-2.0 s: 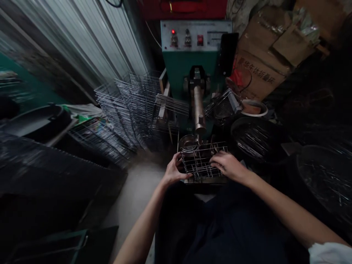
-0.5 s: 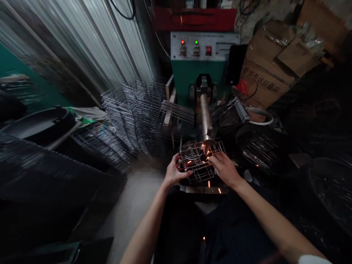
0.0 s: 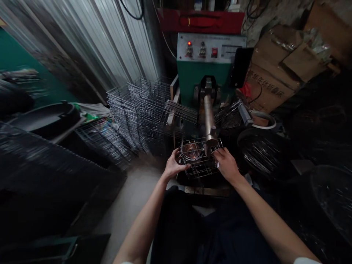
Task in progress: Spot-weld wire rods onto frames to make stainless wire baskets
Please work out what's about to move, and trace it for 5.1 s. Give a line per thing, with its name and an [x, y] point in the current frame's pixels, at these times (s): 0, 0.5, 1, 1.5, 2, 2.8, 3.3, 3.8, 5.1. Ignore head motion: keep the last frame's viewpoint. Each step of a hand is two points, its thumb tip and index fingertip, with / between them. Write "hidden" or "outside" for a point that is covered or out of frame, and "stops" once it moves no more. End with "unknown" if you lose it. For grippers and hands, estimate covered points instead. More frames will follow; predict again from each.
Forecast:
stainless wire basket: [201, 158] [201, 156] [207, 185] [213, 175] [212, 167] [207, 160] [203, 155] [204, 182] [213, 175]
metal welding jig frame: [203, 156] [203, 155] [209, 184] [216, 173] [214, 164] [209, 158] [205, 154] [206, 180] [215, 173]
short wire rods: hidden [222, 167] [233, 187] [219, 177] [218, 171] [218, 164] [230, 168] [234, 192] [219, 180]
left hand: [190, 165]/[181, 149] [191, 177]/[181, 152] [193, 195]/[193, 166] [206, 186]/[201, 161] [206, 176]/[200, 155] [204, 163]/[196, 143] [192, 171]/[178, 141] unknown
right hand: [215, 156]/[211, 156] [219, 170]/[220, 167] [231, 190]/[226, 188] [217, 185]/[210, 178] [218, 176]/[209, 171] [211, 159]/[213, 159] [230, 170]/[230, 168] [231, 193]/[225, 188] [222, 184]/[210, 178]

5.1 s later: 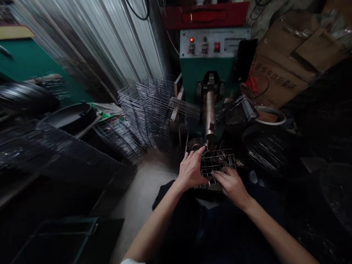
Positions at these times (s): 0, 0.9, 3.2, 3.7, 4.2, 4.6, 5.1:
stainless wire basket: [213, 169] [208, 156] [202, 181] [211, 177] [213, 176] [212, 170] [211, 169]
metal welding jig frame: [216, 166] [210, 154] [203, 179] [214, 175] [216, 173] [215, 168] [214, 166]
short wire rods: [219, 173] hidden [224, 181] [214, 173] [218, 174] [217, 171] [216, 170]
left hand: [207, 178]/[204, 146] [206, 161]/[201, 134] [198, 191]/[196, 161] [208, 184]/[206, 151] [209, 185]/[206, 147] [209, 178]/[202, 141] [210, 177]/[200, 141]
right hand: [222, 177]/[211, 172] [214, 158]/[212, 157] [226, 186]/[220, 183] [212, 182]/[206, 176] [222, 182]/[210, 174] [219, 177]/[209, 169] [218, 177]/[208, 169]

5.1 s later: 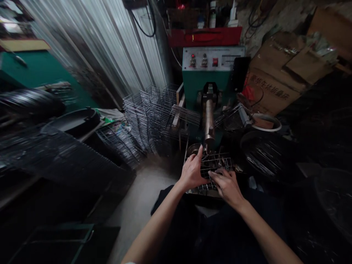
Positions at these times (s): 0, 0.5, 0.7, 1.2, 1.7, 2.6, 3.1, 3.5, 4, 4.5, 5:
stainless wire basket: [210, 172] [210, 172] [211, 170] [210, 166] [207, 159] [202, 157] [207, 148] [211, 155] [214, 162] [200, 187] [194, 201]
metal welding jig frame: [213, 169] [213, 169] [214, 168] [212, 164] [209, 157] [204, 155] [208, 146] [215, 153] [220, 158] [217, 151] [214, 157]
short wire rods: [215, 173] [215, 174] [215, 172] [215, 166] hidden hidden hidden hidden hidden hidden hidden
left hand: [209, 180]/[200, 146] [209, 181]/[200, 146] [209, 179]/[199, 144] [208, 171]/[199, 138] [206, 161]/[200, 130] [189, 140]/[190, 137] [194, 132]/[197, 131] [207, 169]/[204, 167] [204, 164]/[201, 165] [193, 185]/[191, 180] [183, 198]/[185, 186]
right hand: [217, 180]/[207, 172] [217, 180]/[209, 173] [216, 177]/[209, 171] [215, 168]/[208, 165] [214, 156]/[216, 155] [222, 135]/[222, 135] [219, 132]/[221, 133] [228, 138]/[231, 141] [230, 142]/[232, 143] [227, 141]/[229, 143] [224, 149]/[227, 151]

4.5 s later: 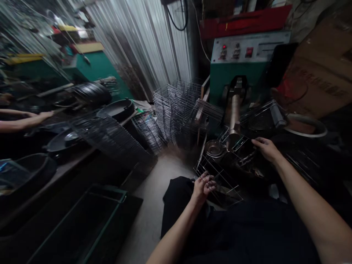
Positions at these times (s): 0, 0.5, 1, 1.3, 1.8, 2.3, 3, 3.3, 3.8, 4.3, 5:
stainless wire basket: [217, 180] [210, 192] [190, 188] [179, 183] [163, 176] [194, 168] [194, 166] [194, 166] [199, 169] [197, 170] [192, 168]
metal welding jig frame: [238, 149] [234, 155] [234, 160] [230, 162] [226, 175] [286, 199] [303, 209] [302, 207] [301, 215] [308, 225] [302, 220]
left hand: [210, 177]/[208, 173] [200, 186]/[202, 176] [178, 189]/[185, 176] [171, 183]/[176, 169] [159, 181]/[161, 167] [189, 176]/[189, 164] [190, 175]/[190, 163] [192, 175]/[191, 164] [196, 178]/[194, 168] [192, 175]/[192, 172] [186, 170]/[188, 171]
right hand: [251, 140]/[253, 143] [247, 148]/[250, 151] [242, 154]/[243, 154] [241, 153]/[241, 154] [244, 162]/[241, 163] [327, 200]/[323, 197] outside outside outside outside outside

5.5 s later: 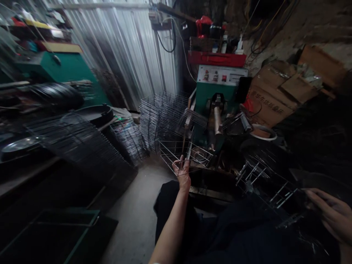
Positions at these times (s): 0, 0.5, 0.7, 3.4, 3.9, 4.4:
stainless wire basket: [186, 156] [182, 155] [182, 156] [150, 206] [155, 207] [155, 207]
metal welding jig frame: [268, 192] [264, 191] [264, 191] hidden [228, 206] [219, 211]
left hand: [188, 161]/[180, 163] [193, 159]/[182, 159] [193, 159]/[183, 159] [159, 217]/[157, 217] [166, 155]/[164, 153] [183, 119]/[181, 119]
right hand: [305, 195]/[305, 191] [298, 193]/[297, 187] [297, 193]/[296, 187] unknown

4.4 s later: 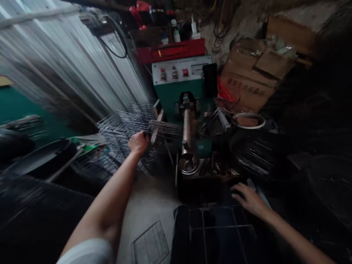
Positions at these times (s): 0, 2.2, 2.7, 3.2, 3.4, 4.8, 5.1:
right hand: [235, 192]/[231, 190] [231, 109]/[231, 108] [251, 140]/[248, 136] unknown

